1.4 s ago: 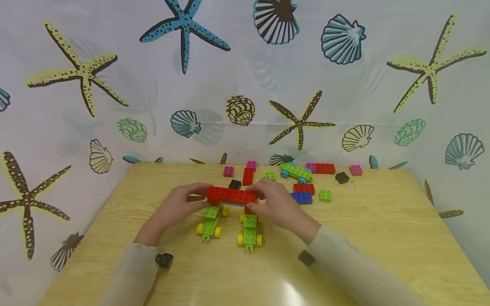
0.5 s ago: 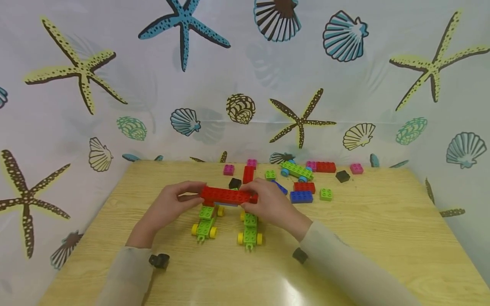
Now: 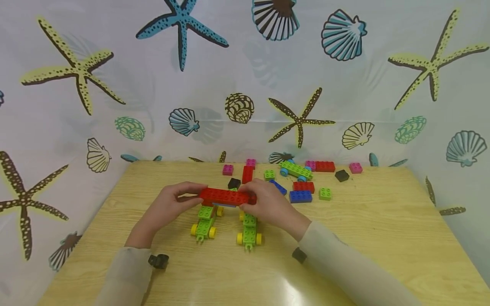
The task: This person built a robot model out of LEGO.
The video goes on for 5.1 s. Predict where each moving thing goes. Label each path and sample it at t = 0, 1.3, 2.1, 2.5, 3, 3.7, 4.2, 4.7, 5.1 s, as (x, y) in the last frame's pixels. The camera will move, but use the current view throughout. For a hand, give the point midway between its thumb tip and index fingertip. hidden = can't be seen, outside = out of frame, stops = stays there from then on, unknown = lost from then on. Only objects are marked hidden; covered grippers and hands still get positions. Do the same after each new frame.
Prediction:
red and green LEGO robot model with yellow wheels: (227, 212) (224, 212) (223, 213) (223, 213) (224, 213) (224, 214) (228, 215) (260, 215) (281, 213)
left hand: (196, 189) (196, 189) (197, 187) (197, 188) (197, 188) (197, 188) (200, 191) (228, 194) (249, 191)
right hand: (227, 195) (230, 194) (230, 196) (230, 197) (229, 194) (230, 194) (233, 194) (263, 194) (283, 191)

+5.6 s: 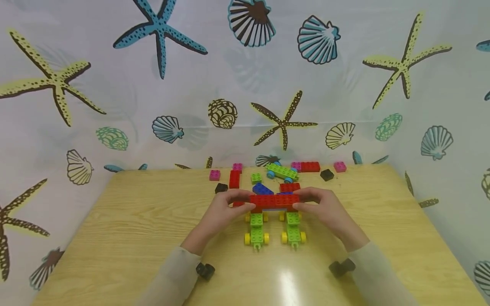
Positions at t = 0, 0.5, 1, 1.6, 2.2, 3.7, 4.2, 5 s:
small black LEGO brick: (327, 175) (327, 175) (327, 175) (326, 176) (326, 175) (325, 174) (315, 178) (306, 188)
right hand: (276, 194) (276, 194) (279, 194) (305, 170) (306, 170) (303, 171) (292, 175) (285, 183)

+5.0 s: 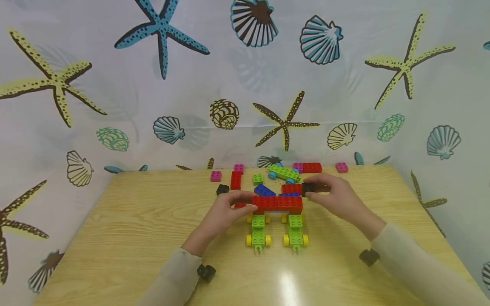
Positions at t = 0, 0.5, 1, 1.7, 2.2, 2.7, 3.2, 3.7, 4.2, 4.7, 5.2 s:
small black LEGO brick: (309, 189) (303, 194) (304, 196) stops
left hand: (243, 196) (243, 197) (243, 196) (243, 196) (243, 196) (243, 197) (243, 197) (243, 197) (231, 191) (212, 181) (214, 185)
right hand: (287, 184) (283, 190) (283, 193) (282, 194) (282, 194) (270, 194) (265, 196) stops

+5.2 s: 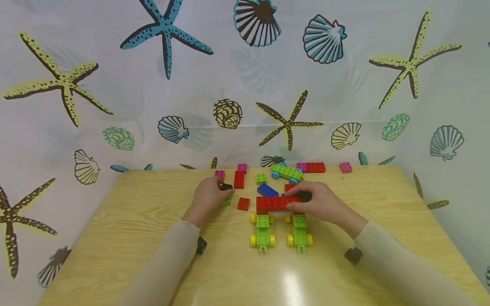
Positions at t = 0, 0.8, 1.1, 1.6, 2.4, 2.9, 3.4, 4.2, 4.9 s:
small black LEGO brick: (226, 189) (225, 188) (225, 186) (230, 187) (248, 196) (253, 199) stops
left hand: (217, 184) (215, 186) (216, 183) (221, 184) (236, 191) (240, 193) (242, 194) stops

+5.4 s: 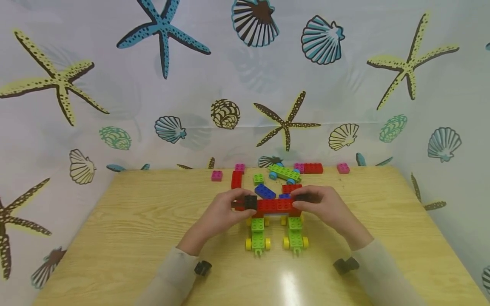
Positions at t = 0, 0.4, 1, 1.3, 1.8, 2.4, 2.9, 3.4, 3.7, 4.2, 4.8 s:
right hand: (274, 194) (274, 196) (272, 196) (272, 198) (280, 186) (280, 171) (288, 175) (292, 185) (293, 186) (290, 186) (281, 200)

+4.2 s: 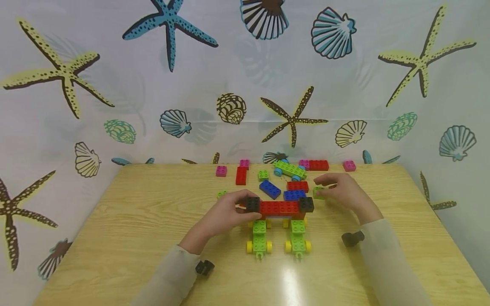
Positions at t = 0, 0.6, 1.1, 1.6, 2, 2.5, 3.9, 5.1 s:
red and green LEGO robot model with yellow wheels: (279, 223) (289, 221) (289, 221) (289, 221) (289, 221) (289, 221) (283, 223) (282, 223)
small black LEGO brick: (306, 204) (315, 199) (315, 199) (315, 199) (315, 199) (315, 199) (307, 201) (307, 201)
small black LEGO brick: (253, 204) (263, 202) (264, 203) (263, 203) (264, 204) (263, 203) (256, 202) (259, 203)
small lime green LEGO brick: (222, 195) (222, 195) (222, 195) (224, 196) (224, 196) (228, 192) (276, 201) (276, 206)
left hand: (247, 203) (255, 200) (217, 183) (215, 189) (215, 192) (219, 188) (260, 197) (260, 202)
right hand: (295, 184) (286, 197) (286, 198) (286, 198) (287, 198) (286, 198) (280, 200) (279, 200)

